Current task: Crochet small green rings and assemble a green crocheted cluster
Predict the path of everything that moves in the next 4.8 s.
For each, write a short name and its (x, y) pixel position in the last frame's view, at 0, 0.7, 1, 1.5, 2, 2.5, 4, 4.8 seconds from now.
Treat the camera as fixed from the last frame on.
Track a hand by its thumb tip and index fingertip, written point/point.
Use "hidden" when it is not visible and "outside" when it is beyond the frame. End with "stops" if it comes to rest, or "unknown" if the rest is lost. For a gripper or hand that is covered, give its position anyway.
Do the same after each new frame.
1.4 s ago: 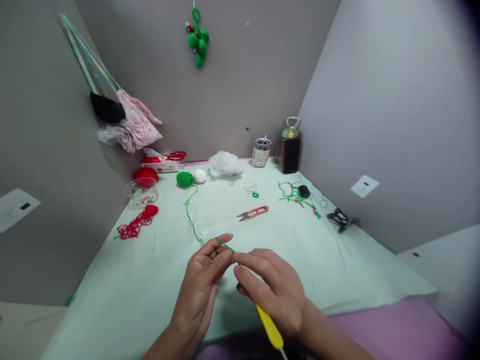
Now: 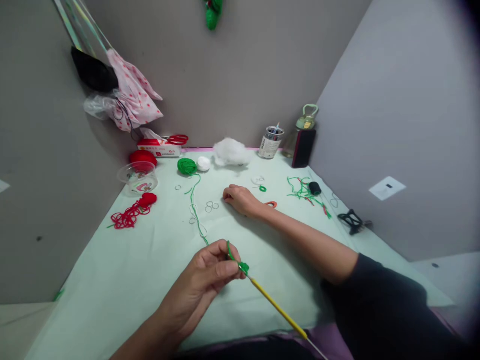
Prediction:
yellow-handled crochet hook: (276, 306) (260, 275) (251, 268) (244, 256) (235, 259) hidden (234, 257) hidden
small green crochet piece with yarn: (243, 268) (237, 249) (237, 250) (236, 245) (232, 251) stops
small metal ring: (236, 200) (236, 200) (236, 200) (236, 200) (231, 198) (249, 173) hidden hidden
small metal ring: (215, 206) (215, 206) (215, 206) (215, 206) (215, 206) (215, 206) (258, 177) hidden
small metal ring: (210, 204) (210, 204) (210, 204) (210, 204) (210, 204) (210, 204) (258, 178) hidden
left hand: (243, 262)/(238, 263) (237, 241)/(232, 247) (233, 243)/(230, 249) (235, 237)/(229, 248) (225, 246)/(224, 257) (223, 244)/(223, 255) (226, 246)/(225, 254) (227, 248)/(225, 255)
right hand: (228, 199)/(224, 201) (270, 186)/(265, 187) (297, 193)/(297, 190) (278, 187)/(276, 187) (238, 208)/(233, 209) (259, 173)/(257, 175) (264, 172)/(258, 174) (206, 207)/(203, 214)

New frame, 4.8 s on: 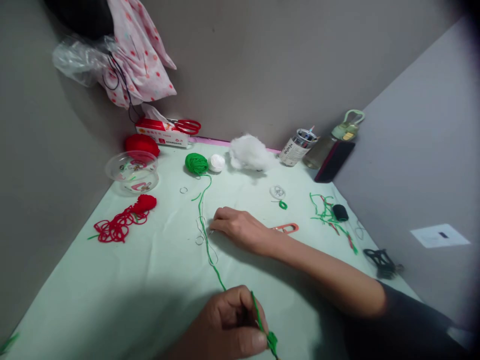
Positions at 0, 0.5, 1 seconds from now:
right hand: (219, 229)/(214, 236) (200, 245)/(201, 250) (199, 245)/(200, 250)

